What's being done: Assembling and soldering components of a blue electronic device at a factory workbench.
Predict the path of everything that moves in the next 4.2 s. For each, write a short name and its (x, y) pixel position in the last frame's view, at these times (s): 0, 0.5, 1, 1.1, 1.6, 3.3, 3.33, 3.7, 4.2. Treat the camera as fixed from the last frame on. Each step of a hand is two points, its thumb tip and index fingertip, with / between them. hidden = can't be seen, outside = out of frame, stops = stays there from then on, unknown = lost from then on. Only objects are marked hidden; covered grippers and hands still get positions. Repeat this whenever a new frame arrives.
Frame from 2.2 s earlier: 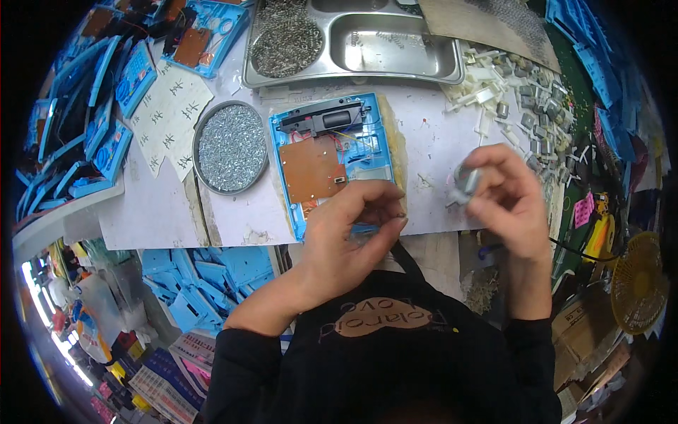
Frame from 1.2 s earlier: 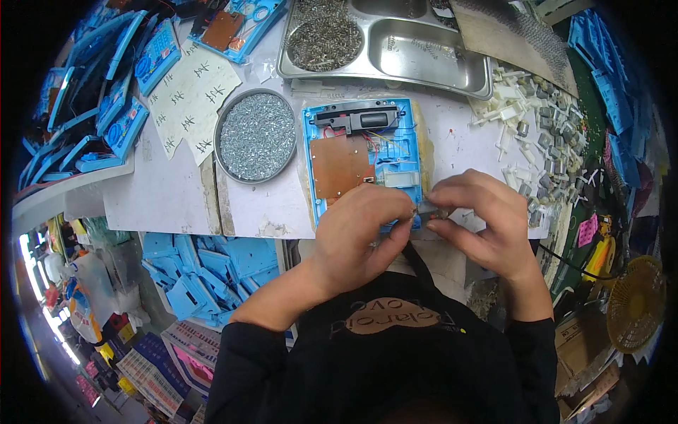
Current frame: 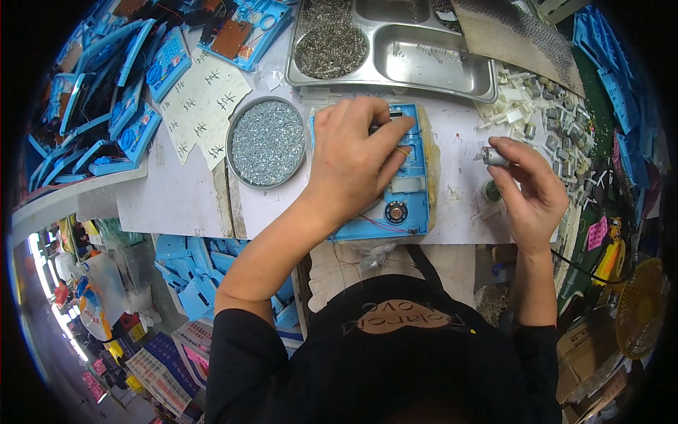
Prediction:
small metal motor: (495, 157) (416, 150) (411, 153) stops
thin yellow wire: hidden (355, 154) (367, 161) (368, 162) (362, 164) hidden hidden hidden hidden
left hand: (396, 153)/(409, 124) (342, 186)/(348, 172) (348, 200)/(362, 180) (348, 201)/(363, 181) (345, 174)/(349, 160) (385, 162)/(393, 135) (391, 153)/(400, 128) (392, 155)/(395, 144) (397, 158)/(397, 150)
right hand: (492, 171)/(499, 144) (422, 160)/(420, 137) (421, 159)/(419, 141) (420, 159)/(414, 139) (382, 165)/(371, 152) (407, 154)/(409, 145) (407, 153)/(410, 144) (517, 161)/(523, 154) (634, 249)/(635, 233)

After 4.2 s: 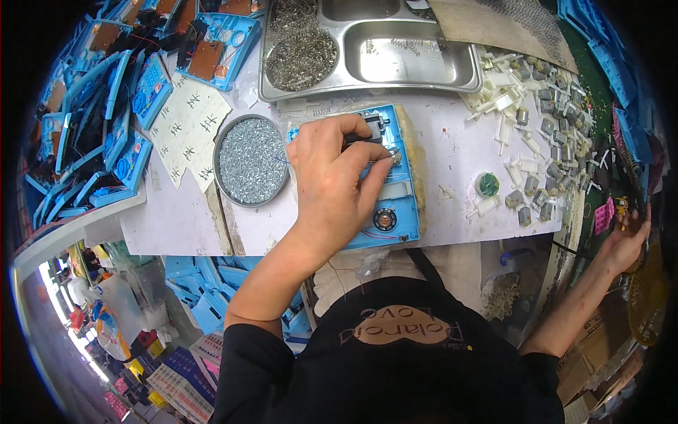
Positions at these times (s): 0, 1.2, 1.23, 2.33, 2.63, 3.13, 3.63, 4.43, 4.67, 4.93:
black soldering iron: hidden (476, 206) (476, 206) (488, 210) (490, 207) (491, 207) (476, 220) stops
left hand: (379, 164)/(377, 156) (379, 160)/(380, 152) (379, 160)/(381, 151) (378, 160)/(378, 152) (377, 161)/(379, 152) (379, 174)/(380, 164) stops
right hand: (643, 229)/(643, 212) (461, 219)/(467, 193) (460, 219)/(466, 194) (477, 216)/(481, 199) (480, 215)/(485, 194) (478, 216)/(485, 197) (466, 223)/(471, 206) (464, 226)/(467, 211) stops

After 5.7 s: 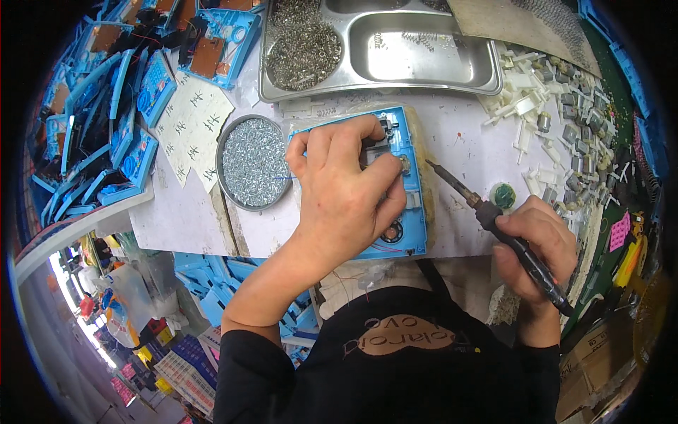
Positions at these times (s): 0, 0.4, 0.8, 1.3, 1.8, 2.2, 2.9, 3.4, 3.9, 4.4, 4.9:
black soldering iron: (503, 232) (508, 230) (509, 231) (506, 212) (380, 118) (392, 121) (456, 206) (443, 218) (441, 216) (450, 218) (460, 214)
left hand: (388, 183)/(389, 170) (387, 184)/(388, 172) (387, 190)/(388, 165) (332, 171)/(332, 157) (359, 163)/(358, 156) (355, 165)/(350, 158) (352, 171)/(344, 172) stops
right hand: (489, 247)/(502, 218) (494, 246)/(506, 220) (494, 245)/(506, 219) (499, 238)/(508, 198) (363, 147)/(340, 87) (367, 148)/(351, 87) (442, 218)/(447, 184) (432, 224)/(426, 205) (430, 220)/(420, 206) (437, 222)/(433, 208) (447, 224)/(446, 202)

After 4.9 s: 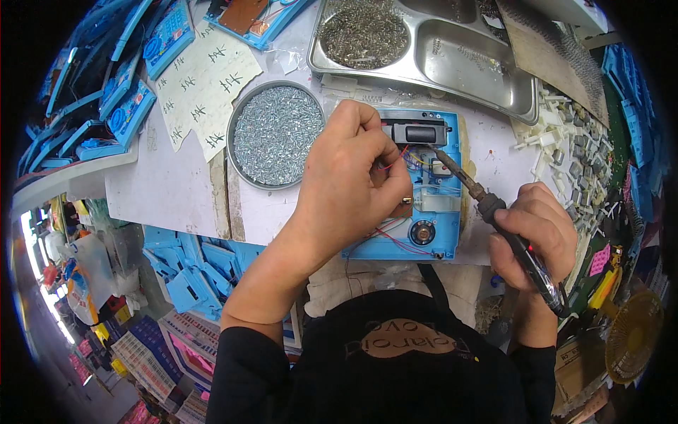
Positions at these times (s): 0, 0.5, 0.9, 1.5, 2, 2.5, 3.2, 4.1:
black soldering iron: (505, 224) (507, 223) (494, 210) (492, 209) (492, 209) (509, 225) (520, 226) (539, 226)
left hand: (395, 166)/(385, 165) (400, 161)/(384, 162) (395, 161)/(381, 161) (396, 160)/(382, 161) (395, 159)/(381, 158) (395, 158)/(381, 158) (393, 161)/(382, 153) (408, 214)/(422, 204)
right hand: (487, 231)/(500, 211) (490, 230)/(504, 209) (483, 214)/(485, 194) (478, 213)/(481, 193) (477, 213)/(481, 192) (493, 231)/(505, 209) (504, 232)/(516, 210) (529, 238)/(544, 210)

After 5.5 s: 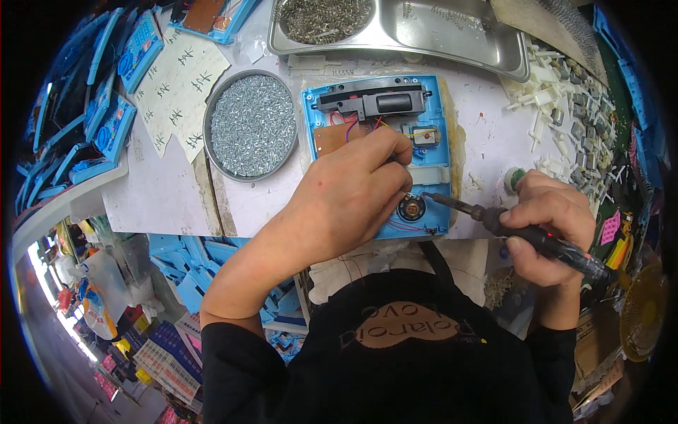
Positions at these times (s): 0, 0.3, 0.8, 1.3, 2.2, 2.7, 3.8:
black soldering iron: (519, 229) (528, 229) (512, 233) (511, 232) (649, 287) hidden hidden
left hand: (392, 195)/(400, 183) (388, 199)/(401, 190) (391, 200)/(403, 191) (393, 201)/(402, 192) (378, 199)/(389, 189) (364, 206)/(393, 187) (393, 171)/(410, 141)
right hand: (509, 237)/(511, 219) (519, 239)/(521, 217) (501, 240)/(502, 224) (497, 239)/(498, 223) (653, 287)/(655, 283) (642, 228)/(641, 213) (429, 150)/(441, 145)

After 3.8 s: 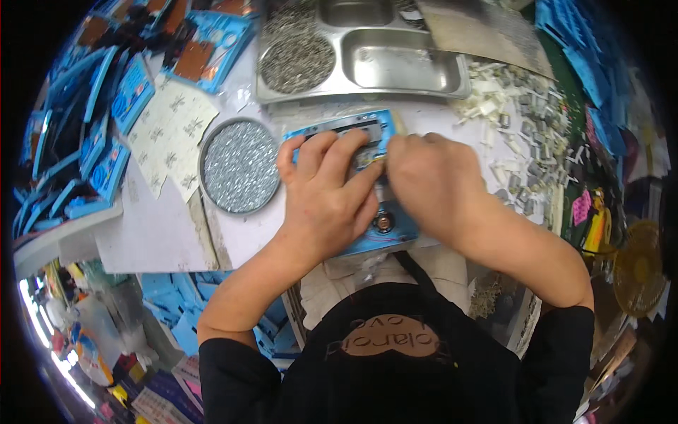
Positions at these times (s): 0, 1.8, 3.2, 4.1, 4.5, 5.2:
blue plastic back cover: hidden (582, 93) (356, 181) (355, 185) (356, 181) (348, 196)
left hand: (367, 194)/(377, 166) (342, 164)/(334, 153) (329, 207)/(295, 157) (337, 242)/(293, 168) (301, 213)/(278, 167) (244, 178)/(240, 178)
right hand: (395, 172)/(405, 166) (616, 143)/(617, 112) (399, 197)/(400, 147) (412, 233)/(394, 156) (421, 231)/(403, 167) (297, 152)/(303, 144)

